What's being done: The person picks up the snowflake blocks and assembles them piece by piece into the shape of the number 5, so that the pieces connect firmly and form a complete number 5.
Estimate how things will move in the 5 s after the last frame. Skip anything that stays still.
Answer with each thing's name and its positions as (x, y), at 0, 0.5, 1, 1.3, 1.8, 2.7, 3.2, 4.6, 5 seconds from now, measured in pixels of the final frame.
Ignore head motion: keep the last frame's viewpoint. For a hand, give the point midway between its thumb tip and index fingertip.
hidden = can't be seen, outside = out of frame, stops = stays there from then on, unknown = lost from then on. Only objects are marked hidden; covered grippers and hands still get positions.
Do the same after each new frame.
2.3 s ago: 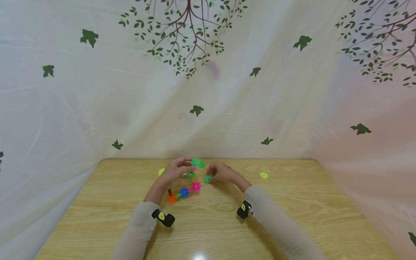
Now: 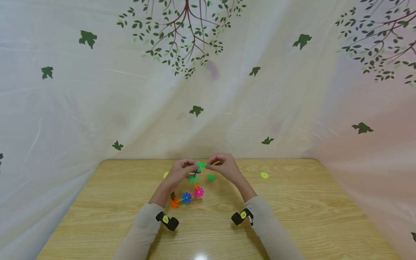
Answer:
yellow snowflake block: (265, 176) (265, 176) (265, 176) (265, 176) (265, 176) (265, 176) (265, 175) (241, 173) (218, 165)
right hand: (206, 165) (207, 166) (208, 168) (206, 165) (207, 166) (253, 171) (266, 175) (240, 171) (220, 162)

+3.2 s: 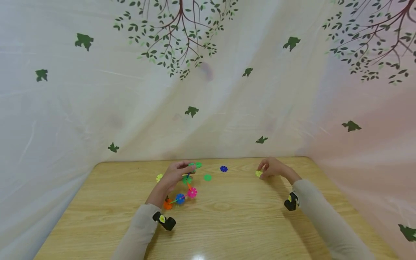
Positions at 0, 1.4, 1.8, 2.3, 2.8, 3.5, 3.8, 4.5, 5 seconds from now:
yellow snowflake block: (259, 174) (236, 172) (213, 164) (204, 159) (203, 160) (204, 163) stops
right hand: (260, 174) (235, 170) (215, 162) (205, 158) (204, 160) (206, 162) stops

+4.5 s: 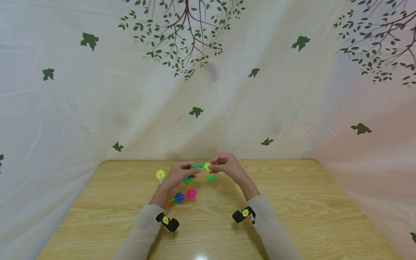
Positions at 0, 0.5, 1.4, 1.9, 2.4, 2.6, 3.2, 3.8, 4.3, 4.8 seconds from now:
yellow snowflake block: (207, 167) (207, 167) (205, 166) (203, 165) (198, 161) stops
green snowflake block: (211, 178) (211, 178) (211, 178) (211, 178) (211, 178) (211, 178) (211, 179) (213, 181) (212, 179) (209, 165)
left hand: (201, 169) (202, 168) (202, 166) (200, 163) (196, 161) stops
right hand: (210, 165) (210, 164) (207, 165) (208, 166) (214, 175) (214, 178) (212, 180) (214, 181) (212, 178) (209, 164)

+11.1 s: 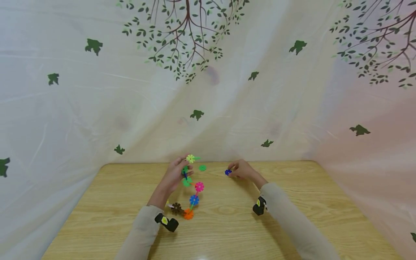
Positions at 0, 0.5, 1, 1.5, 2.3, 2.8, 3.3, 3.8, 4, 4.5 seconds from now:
dark blue snowflake block: (228, 172) (228, 174) (224, 174) (213, 166) (203, 161) (203, 161) (203, 163) (205, 164) (204, 165) (203, 162)
left hand: (190, 158) (190, 158) (191, 161) (188, 161) (190, 160) (193, 159) (195, 161) stops
right hand: (229, 173) (229, 174) (225, 173) (214, 164) (204, 159) (204, 159) (204, 160) (206, 162) (205, 162) (205, 158)

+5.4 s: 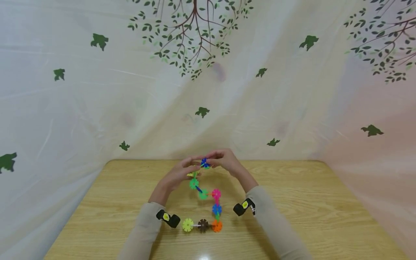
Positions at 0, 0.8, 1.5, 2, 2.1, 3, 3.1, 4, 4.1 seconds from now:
green snowflake block: (207, 167) (207, 167) (207, 166) (207, 167) (207, 167) (209, 176) (209, 174) (206, 165) (206, 165)
right hand: (207, 159) (210, 165) (207, 166) (207, 166) (207, 167) (210, 174) (210, 173) (208, 165) (207, 165)

